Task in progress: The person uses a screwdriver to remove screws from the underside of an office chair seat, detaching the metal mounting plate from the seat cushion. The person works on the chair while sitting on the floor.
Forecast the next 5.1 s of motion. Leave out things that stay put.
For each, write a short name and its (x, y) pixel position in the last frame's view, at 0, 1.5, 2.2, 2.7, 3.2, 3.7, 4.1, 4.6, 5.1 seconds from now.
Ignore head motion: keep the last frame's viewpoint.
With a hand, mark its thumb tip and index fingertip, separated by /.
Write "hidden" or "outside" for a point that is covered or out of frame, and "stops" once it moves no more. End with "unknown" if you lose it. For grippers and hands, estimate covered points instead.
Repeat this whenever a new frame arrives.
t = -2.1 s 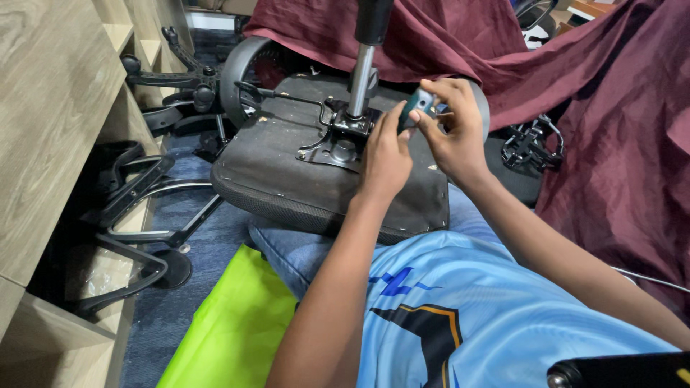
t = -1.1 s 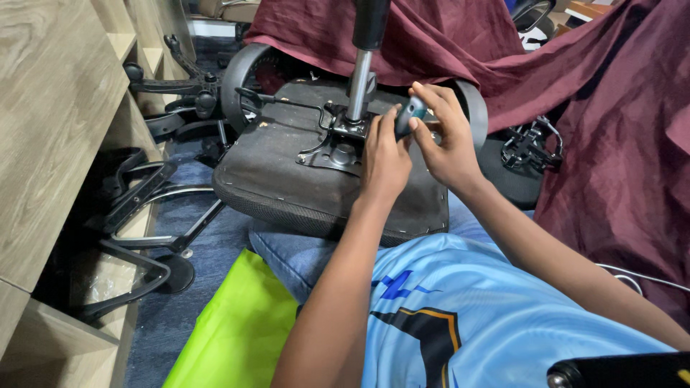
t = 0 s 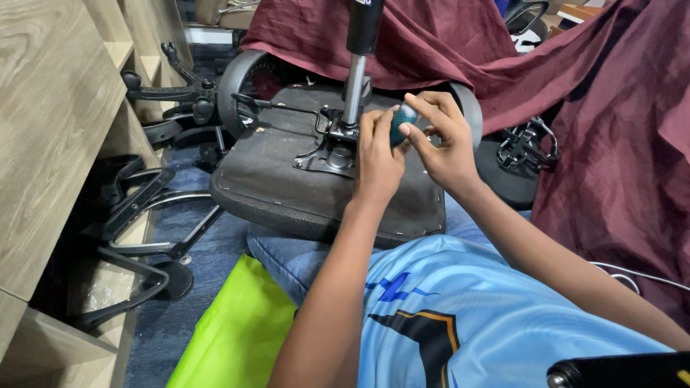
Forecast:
left hand: (403, 139)/(396, 105) (406, 144)/(400, 108) (376, 178)/(375, 175) (379, 172)/(374, 171) (373, 175)/(375, 167) (391, 150)/(381, 151) (381, 171)/(375, 168) stops
right hand: (403, 130)/(406, 96) (400, 129)/(411, 94) (423, 107)/(420, 84) (385, 104)/(409, 87) (404, 118)/(382, 102) (385, 132)/(379, 110) (417, 125)/(392, 107) (402, 117)/(396, 114) (396, 128)/(400, 118)

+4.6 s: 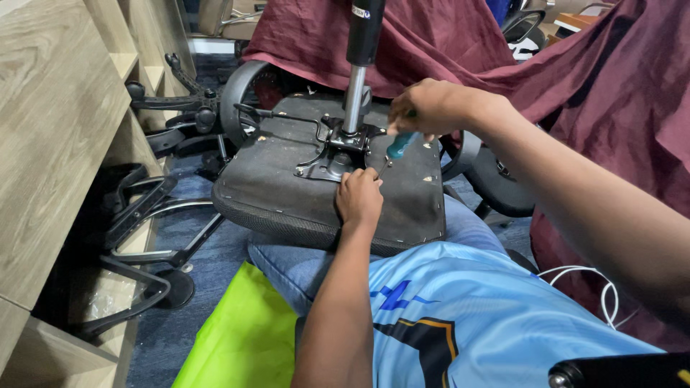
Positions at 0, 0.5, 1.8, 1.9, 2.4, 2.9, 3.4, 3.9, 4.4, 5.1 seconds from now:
teal-handled screwdriver: (399, 145) (393, 143) (397, 138) (398, 143) (402, 141) (394, 141) (395, 133) (387, 131) (386, 133) (379, 136)
left hand: (380, 179)/(375, 179) (381, 181)/(375, 176) (377, 177)/(378, 177) (378, 176)/(379, 176) (402, 155)/(390, 136) (394, 152)/(384, 125) (391, 148)/(384, 128) (390, 138)/(376, 120) (380, 141)/(375, 120) (380, 147)/(368, 122)
right hand: (401, 127)/(395, 123) (395, 138)/(399, 127) (390, 103)/(392, 117) (394, 85)/(400, 114) (434, 68)/(424, 98) (383, 132)/(402, 99) (391, 135)/(405, 98) (389, 145)/(395, 99) (378, 139)/(397, 101) (376, 151)/(384, 106)

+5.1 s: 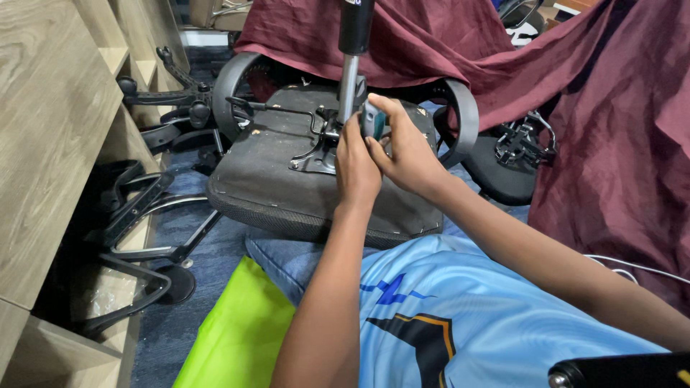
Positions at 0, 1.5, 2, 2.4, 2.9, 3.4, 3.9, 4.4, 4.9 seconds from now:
teal-handled screwdriver: (371, 127) (388, 129) (388, 140) (384, 136) (385, 138) (403, 145) (398, 138) (425, 146) (468, 129)
left hand: (373, 138)/(359, 113) (383, 148)/(381, 128) (394, 154)/(385, 139) (396, 150)/(376, 130) (398, 147)/(382, 139) (403, 162)/(389, 145) (370, 178)/(368, 175) (371, 174)/(369, 173) (370, 173)/(362, 171)
right hand: (368, 143)/(374, 97) (393, 141)/(403, 94) (388, 129)/(389, 96) (397, 122)/(386, 91) (377, 124)/(404, 104) (423, 143)/(404, 125) (403, 131)/(410, 122) (433, 125)/(450, 130) (500, 118)/(498, 128)

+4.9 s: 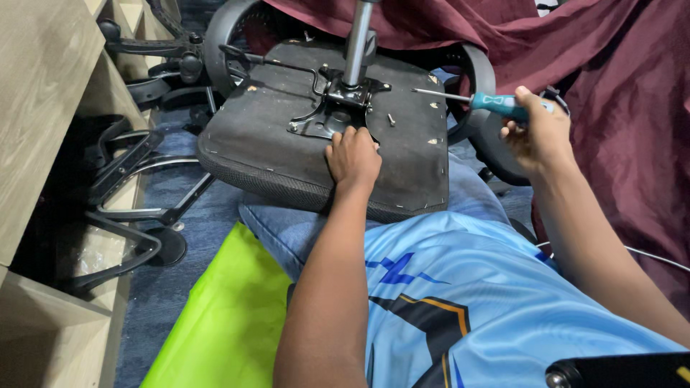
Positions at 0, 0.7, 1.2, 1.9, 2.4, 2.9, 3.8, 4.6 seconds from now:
teal-handled screwdriver: (485, 101) (499, 165) (499, 179) (536, 174) (520, 195) (534, 195) (523, 197) (501, 128)
black office chair seat with armrests and gas lift: (334, 121) (334, 121) (334, 121) (346, 109) (352, 110) (363, 116) (379, 116) (387, 116)
left hand: (375, 145)/(367, 142) (376, 143)/(365, 137) (308, 124)/(275, 117) (242, 128)/(207, 148) (230, 128)/(235, 145) (240, 148)/(264, 151) (299, 132)/(288, 123) (387, 165)/(370, 143)
right hand: (522, 91)/(518, 102) (501, 115)/(499, 123) (491, 139)/(484, 150) (539, 127)/(508, 132) (506, 146)/(489, 157) (522, 137)/(503, 147) (499, 148)/(490, 153) (549, 86)/(544, 85)

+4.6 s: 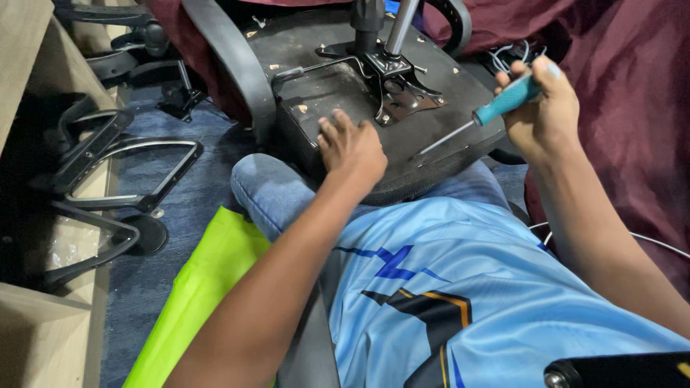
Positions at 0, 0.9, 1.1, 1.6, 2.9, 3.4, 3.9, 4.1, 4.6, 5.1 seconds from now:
teal-handled screwdriver: (491, 111) (436, 78) (438, 67) (434, 75) (421, 69) (427, 60) (422, 63) (424, 64) (429, 66) (429, 67)
left hand: (374, 152)/(356, 128) (386, 122)/(385, 120) (386, 121)/(383, 119) (390, 120)/(383, 119) (425, 89)/(403, 55) (430, 78)/(416, 48) (422, 81)/(411, 51) (431, 73)/(417, 45) (432, 80)/(423, 42) (433, 83)/(425, 42)
right hand: (540, 66)/(535, 65) (454, 34)/(485, 6) (467, 28)/outside (458, 40)/(489, 11) (437, 43)/outside (442, 56)/(447, 11) (425, 62)/(440, 23) (435, 61)/(441, 26) stops

